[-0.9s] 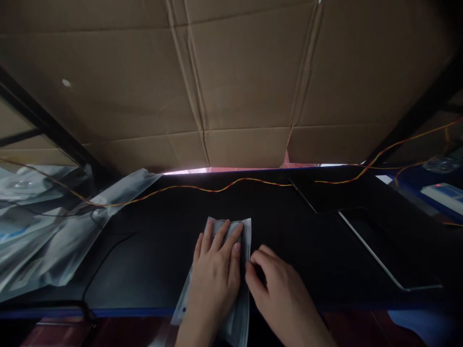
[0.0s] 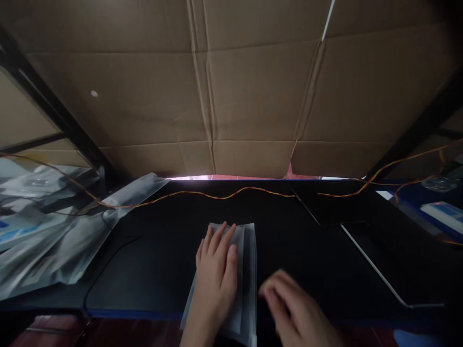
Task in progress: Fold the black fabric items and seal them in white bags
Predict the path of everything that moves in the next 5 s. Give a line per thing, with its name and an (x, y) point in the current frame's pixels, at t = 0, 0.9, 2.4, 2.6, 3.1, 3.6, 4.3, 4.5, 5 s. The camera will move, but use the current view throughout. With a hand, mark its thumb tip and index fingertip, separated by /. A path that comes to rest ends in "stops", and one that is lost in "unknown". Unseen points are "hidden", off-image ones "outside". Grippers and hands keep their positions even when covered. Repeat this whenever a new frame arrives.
translucent white zip bag: (228, 280) (130, 263) (125, 258) stops
black fabric item: (259, 287) (283, 261) (273, 274) (272, 273) (263, 254) (258, 278) (256, 277) stops
left hand: (228, 248)/(235, 228) (157, 244)/(165, 228) (219, 294)/(225, 258) (201, 279)/(219, 254) (206, 236)/(215, 226) (223, 287)/(234, 249) (212, 278)/(216, 238) (230, 316)/(236, 251) (215, 233)/(226, 219)
right hand: (267, 281)/(254, 288) (300, 254)/(305, 243) (345, 269)/(339, 260) (344, 272)/(334, 246) (308, 217)/(307, 211) (287, 305)/(274, 248) (274, 273)/(273, 233) (267, 297)/(263, 245) (296, 227)/(284, 211)

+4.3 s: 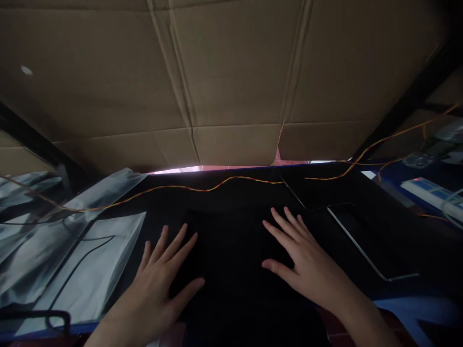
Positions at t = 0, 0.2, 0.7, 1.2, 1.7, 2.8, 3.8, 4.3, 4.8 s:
black fabric item: (242, 270) (240, 270) (242, 267) (246, 261) (248, 260) (259, 257) (241, 259) (257, 255) (234, 261)
left hand: (197, 275)/(200, 234) (217, 313)/(220, 246) (198, 229)/(211, 212) (184, 242)/(195, 236) (205, 319)/(220, 281) (207, 260)/(213, 234) (214, 274)/(223, 251) (216, 283)/(226, 254) (189, 267)/(207, 263)
right hand: (261, 264)/(260, 223) (254, 289)/(249, 237) (284, 214)/(271, 199) (305, 225)/(295, 224) (279, 308)/(268, 287) (308, 234)/(318, 225) (273, 234)/(270, 216) (296, 228)/(304, 226) (259, 247)/(247, 233)

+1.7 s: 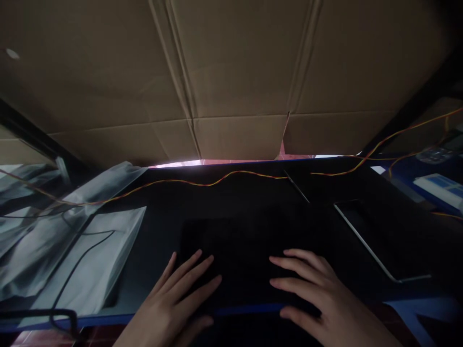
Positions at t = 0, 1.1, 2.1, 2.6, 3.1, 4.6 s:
black fabric item: (250, 258) (262, 255) (242, 258) (259, 254) (235, 261) (260, 267)
left hand: (205, 318)/(221, 280) (207, 257)/(213, 231) (215, 272)/(224, 249) (217, 282)/(228, 252) (189, 266)/(207, 263) (133, 253)/(141, 240)
right hand: (282, 309)/(271, 287) (314, 233)/(324, 223) (277, 232)/(274, 214) (302, 227)/(310, 224) (262, 246)/(249, 232) (273, 255)/(263, 236)

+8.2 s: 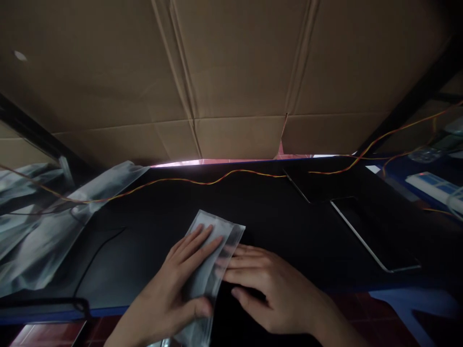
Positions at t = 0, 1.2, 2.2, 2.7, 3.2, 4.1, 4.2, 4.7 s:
translucent white zip bag: (205, 272) (206, 276) (217, 266) (227, 263) (229, 278) (100, 252) stops
black fabric item: (231, 284) (225, 285) (224, 270) (234, 269) (235, 281) hidden hidden hidden
left hand: (215, 315)/(218, 240) (214, 305)/(211, 240) (228, 319)/(229, 261) (220, 311)/(235, 316) outside/(224, 334) (129, 253)/(138, 228) (159, 258)/(172, 230) (248, 254)/(247, 223)
right hand: (228, 299)/(209, 290) (231, 277)/(216, 265) (250, 263)/(237, 243) (242, 311)/(235, 321) (283, 242)/(274, 241) (282, 240)/(273, 231) (282, 240)/(272, 231) (259, 252)/(254, 225)

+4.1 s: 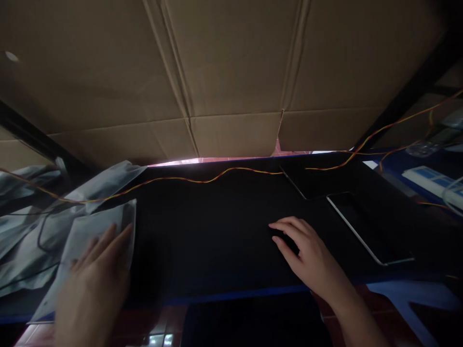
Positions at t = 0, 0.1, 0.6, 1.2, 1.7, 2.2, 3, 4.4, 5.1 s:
translucent white zip bag: (94, 253) (95, 253) (95, 253) (95, 253) (95, 253) (95, 253) (176, 229) (226, 262) (137, 255)
black fabric item: hidden hidden hidden hidden hidden hidden hidden (260, 268) (260, 242)
left hand: (124, 253)/(133, 228) (154, 257)/(167, 229) (243, 250)/(242, 220) (244, 249)/(242, 220) (232, 247)/(230, 215) (214, 243)/(211, 215) (190, 239)/(185, 214) (231, 248)/(235, 217) (153, 244)/(155, 220)
right hand: (276, 236)/(268, 227) (277, 236)/(267, 228) (254, 248)/(249, 222) (254, 248)/(250, 221) (254, 248)/(250, 221) (253, 247)/(250, 221) (254, 246)/(250, 221) (266, 263)/(256, 262) (276, 232)/(277, 232)

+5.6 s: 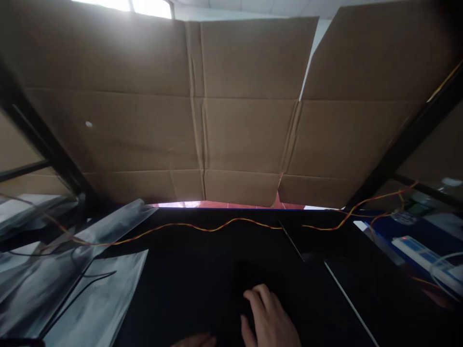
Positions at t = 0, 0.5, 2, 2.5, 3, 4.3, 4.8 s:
black fabric item: (253, 304) (262, 306) (242, 288) (239, 296) (239, 301) (237, 300) (243, 297)
right hand: (247, 315)/(237, 299) (306, 302)/(305, 282) (261, 282)/(252, 274) (263, 297)/(251, 285) (270, 299)/(260, 284) (270, 261)/(263, 243) (289, 257)/(284, 260)

